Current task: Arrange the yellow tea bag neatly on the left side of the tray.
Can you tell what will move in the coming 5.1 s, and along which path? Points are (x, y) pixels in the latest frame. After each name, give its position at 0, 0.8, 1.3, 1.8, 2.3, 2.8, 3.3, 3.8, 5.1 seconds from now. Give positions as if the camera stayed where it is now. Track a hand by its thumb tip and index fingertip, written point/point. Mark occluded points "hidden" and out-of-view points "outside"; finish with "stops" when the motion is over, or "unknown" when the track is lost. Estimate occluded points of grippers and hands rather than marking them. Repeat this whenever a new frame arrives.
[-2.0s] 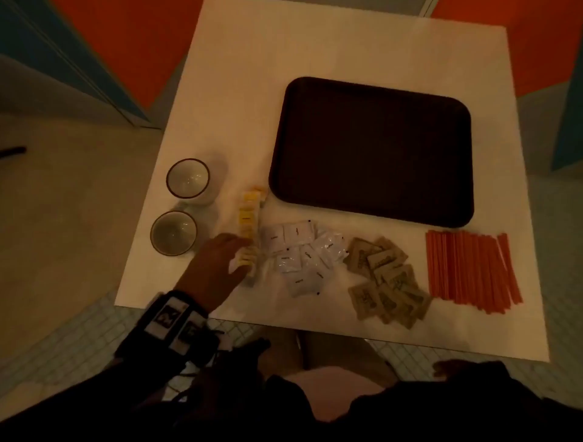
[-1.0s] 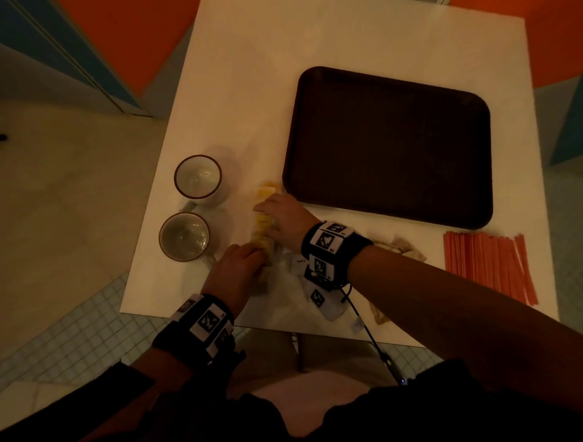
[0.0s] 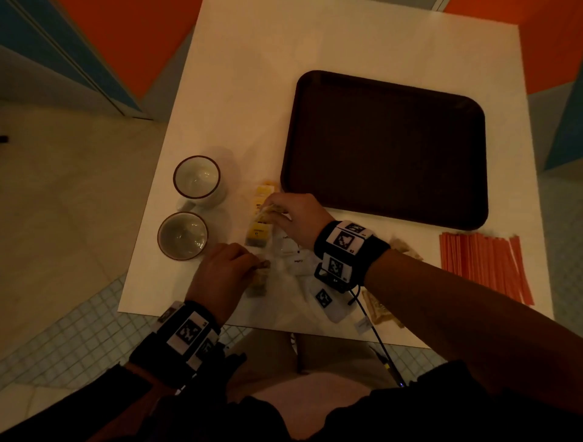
bunch of yellow tea bags: (259, 277) (319, 136) (319, 97) (326, 80) (326, 82) (321, 81) (318, 82) (315, 79) (313, 82)
bunch of yellow tea bags: (267, 215) (373, 142) (332, 107) (320, 113) (318, 122) stops
left hand: (250, 279)/(258, 268) (320, 116)/(318, 111) (330, 76)/(328, 75) (314, 73)/(317, 66) (311, 123)/(311, 101) (310, 122)/(307, 97) (306, 89)/(307, 81) (305, 85)/(310, 76) (295, 106)/(303, 101)
right hand: (265, 211)/(261, 206) (390, 125)/(387, 118) (337, 91)/(337, 94) (326, 100)/(326, 95) (326, 106)/(320, 102) (327, 94)/(327, 83) (333, 91)/(328, 78) (338, 95)/(332, 78) (315, 108)/(313, 108)

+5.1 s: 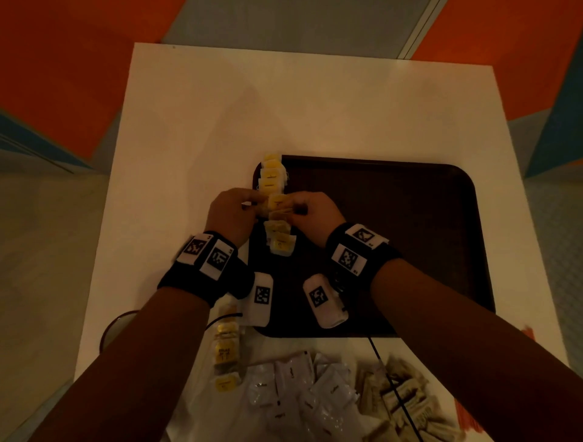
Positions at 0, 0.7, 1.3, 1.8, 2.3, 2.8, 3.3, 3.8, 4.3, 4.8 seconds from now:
bunch of yellow tea bags: (279, 224) (277, 234) (273, 230) (271, 237) stops
left hand: (254, 208)/(263, 199) (258, 226)/(258, 215) (264, 241)/(263, 221) (264, 229)/(254, 214) (260, 206)/(258, 190) (262, 195)/(257, 175) (265, 190)/(264, 169) (248, 214)/(250, 205) (257, 242)/(258, 232) (238, 321)/(244, 299)
right hand: (278, 213)/(275, 209) (302, 214)/(297, 212) (277, 240)/(282, 234) (288, 223)/(278, 215) (291, 210)/(277, 198) (295, 198)/(278, 177) (278, 183)/(269, 164) (302, 220)/(292, 217) (285, 252)/(279, 238) (289, 292)/(276, 279)

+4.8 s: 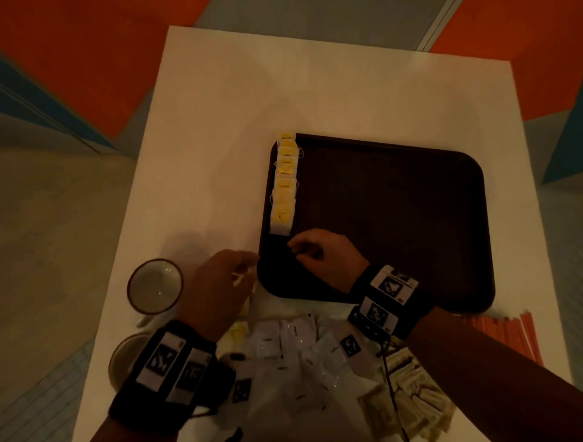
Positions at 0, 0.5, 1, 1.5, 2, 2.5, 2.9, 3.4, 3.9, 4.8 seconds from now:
small bunch of yellow tea bags: (238, 333) (237, 331) (236, 329) (235, 327) (283, 232) (282, 216) (283, 224) stops
bunch of yellow tea bags: (236, 294) (235, 290) (234, 308) (243, 277) (311, 265) (282, 256) (291, 254) (285, 267) (283, 259) (281, 261)
left hand: (251, 274)/(257, 256) (238, 329)/(246, 316) (235, 327)/(244, 315) (228, 323)/(238, 315) (279, 230)/(288, 220) (286, 258)/(284, 234) (275, 241)/(279, 225) (271, 245)/(275, 232) (269, 250)/(272, 232) (272, 264)/(272, 247)
right hand: (298, 255)/(287, 243) (231, 292)/(234, 263) (235, 298)/(231, 289) (248, 264)/(246, 259) (311, 258)/(305, 245) (280, 253)/(275, 239) (306, 256)/(302, 244) (286, 287)/(272, 259) (294, 264)/(278, 262) (291, 280)/(280, 265)

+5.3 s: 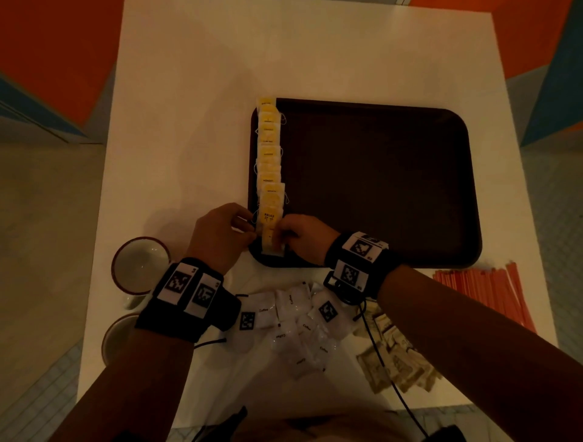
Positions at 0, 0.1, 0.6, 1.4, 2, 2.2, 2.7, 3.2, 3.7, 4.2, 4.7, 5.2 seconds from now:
left hand: (254, 236)/(254, 220) (253, 235)/(253, 219) (259, 232)/(255, 218) (255, 215)/(257, 202) (264, 241)/(260, 212) (261, 229)/(258, 206) (252, 218)/(252, 201) (254, 227)/(253, 213) (263, 244)/(257, 208) (257, 210)/(251, 193) (257, 192)/(251, 171) (264, 156)/(257, 134)
right hand: (286, 237)/(274, 243) (284, 235)/(273, 243) (302, 243)/(277, 239) (299, 219)/(279, 199) (279, 244)/(279, 235) (284, 236)/(279, 221) (288, 230)/(276, 211) (284, 246)/(274, 236) (289, 244)/(275, 237) (293, 220)/(282, 201) (283, 193)/(280, 162) (276, 166)/(274, 142)

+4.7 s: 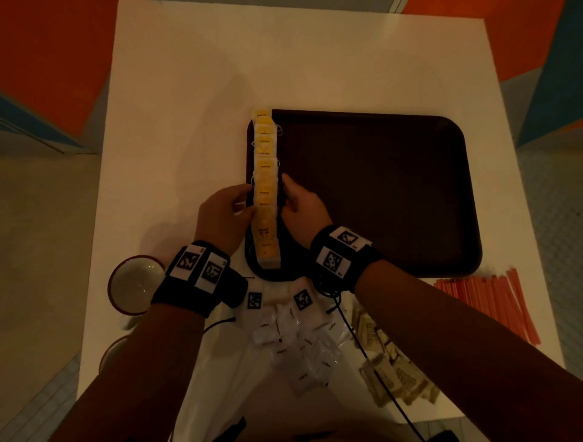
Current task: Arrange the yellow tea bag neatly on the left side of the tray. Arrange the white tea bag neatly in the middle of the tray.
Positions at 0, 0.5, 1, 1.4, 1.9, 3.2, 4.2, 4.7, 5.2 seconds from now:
bunch of white tea bags: (290, 322) (290, 322) (290, 322) (290, 322) (290, 322) (312, 310) (315, 320) (324, 318) (310, 314)
left hand: (254, 206)/(248, 184) (261, 169)/(253, 147) (267, 151)/(254, 120) (264, 141)/(253, 107) (240, 190)/(254, 172) (256, 310)/(254, 307) (302, 295)/(313, 278) (307, 311)/(306, 312) (303, 286)/(310, 279)
right hand: (281, 206)/(277, 174) (274, 179)/(270, 154) (264, 157)/(267, 131) (268, 153)/(273, 129) (303, 202)/(293, 184) (343, 312)/(342, 296) (309, 320)/(310, 298) (338, 298)/(333, 286) (316, 308)/(309, 298)

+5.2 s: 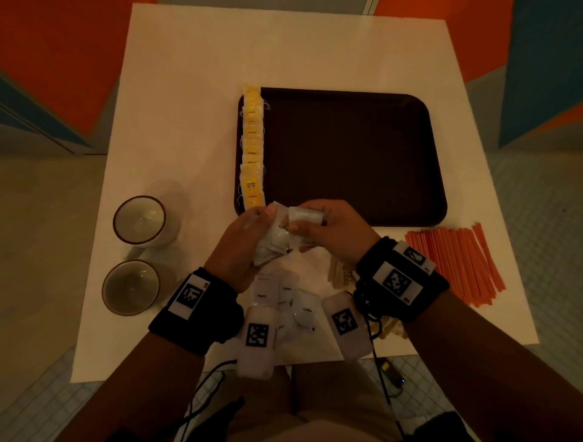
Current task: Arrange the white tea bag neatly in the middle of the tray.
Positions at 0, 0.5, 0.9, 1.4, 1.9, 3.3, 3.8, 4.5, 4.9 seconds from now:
bunch of white tea bags: (284, 230) (286, 227) (284, 233) (279, 236) (271, 192) (295, 104) (294, 110) stops
left hand: (278, 204)/(287, 209) (262, 198)/(293, 203) (272, 191)/(303, 196) (275, 191)/(297, 195) (283, 172)/(287, 158) (277, 96)/(280, 90) (282, 112)/(287, 107) (281, 118)/(289, 116) (288, 117)/(292, 107)
right hand: (289, 223)/(284, 218) (296, 201)/(293, 202) (277, 212)/(273, 195) (266, 254)/(264, 199) (294, 199)/(297, 172) (298, 100)/(299, 103) (303, 117)/(308, 102) (301, 128)/(310, 107) (297, 121)/(305, 101)

